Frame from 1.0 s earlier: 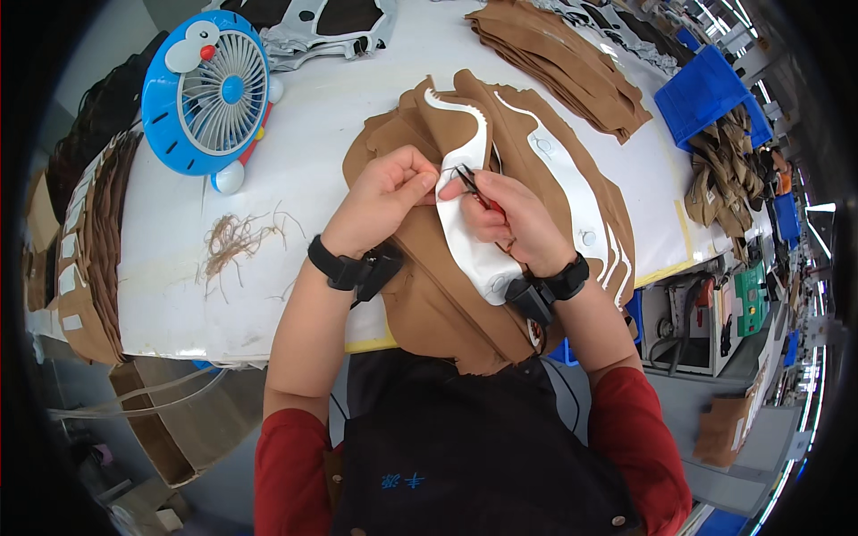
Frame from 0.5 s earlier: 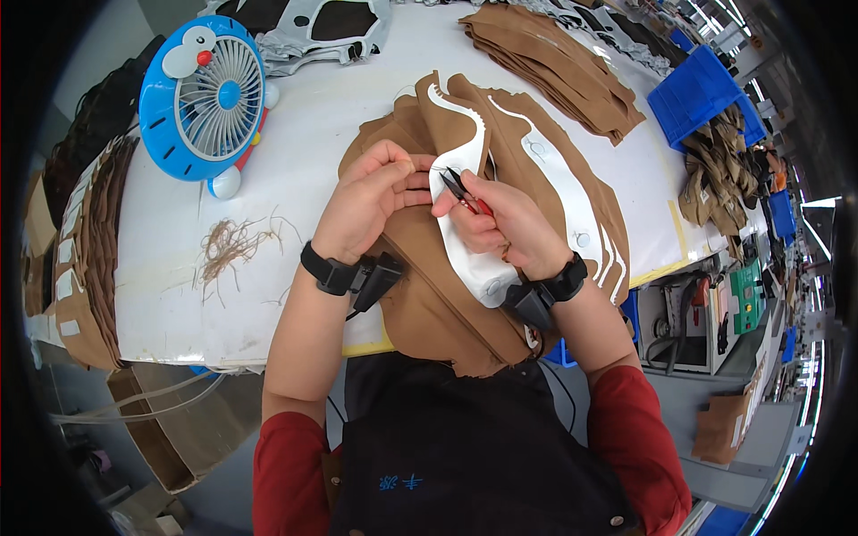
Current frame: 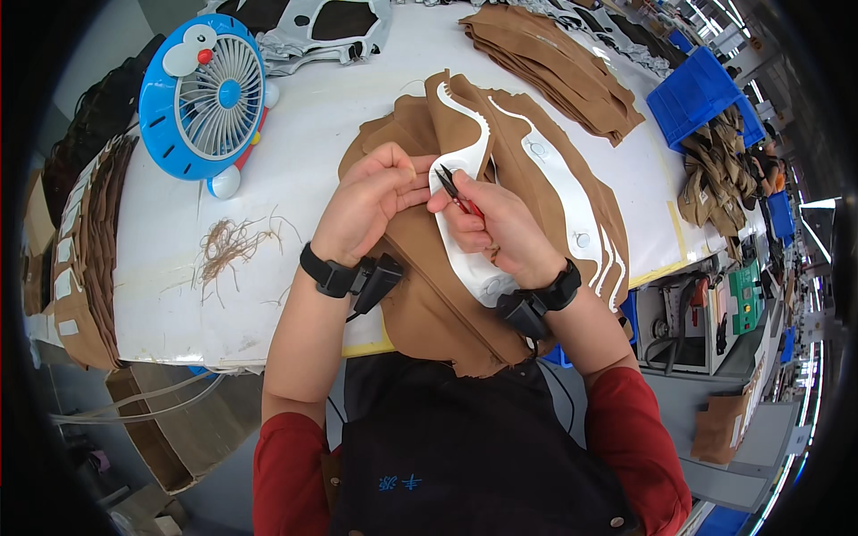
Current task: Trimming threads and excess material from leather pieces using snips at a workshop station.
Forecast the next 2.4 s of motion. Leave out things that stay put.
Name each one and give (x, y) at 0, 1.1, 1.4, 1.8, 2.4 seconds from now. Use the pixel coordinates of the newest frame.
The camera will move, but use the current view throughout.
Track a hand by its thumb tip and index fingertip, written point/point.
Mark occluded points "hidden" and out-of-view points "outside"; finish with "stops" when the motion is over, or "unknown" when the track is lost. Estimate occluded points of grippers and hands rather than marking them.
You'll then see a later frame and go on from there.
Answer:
left hand: (406, 164)/(407, 173) (418, 172)/(423, 166) (417, 187)/(432, 165) (420, 174)/(421, 171) (418, 171)/(417, 177)
right hand: (462, 170)/(435, 211) (457, 180)/(434, 221) (458, 180)/(435, 220) (460, 179)/(437, 219) (445, 178)/(427, 217)

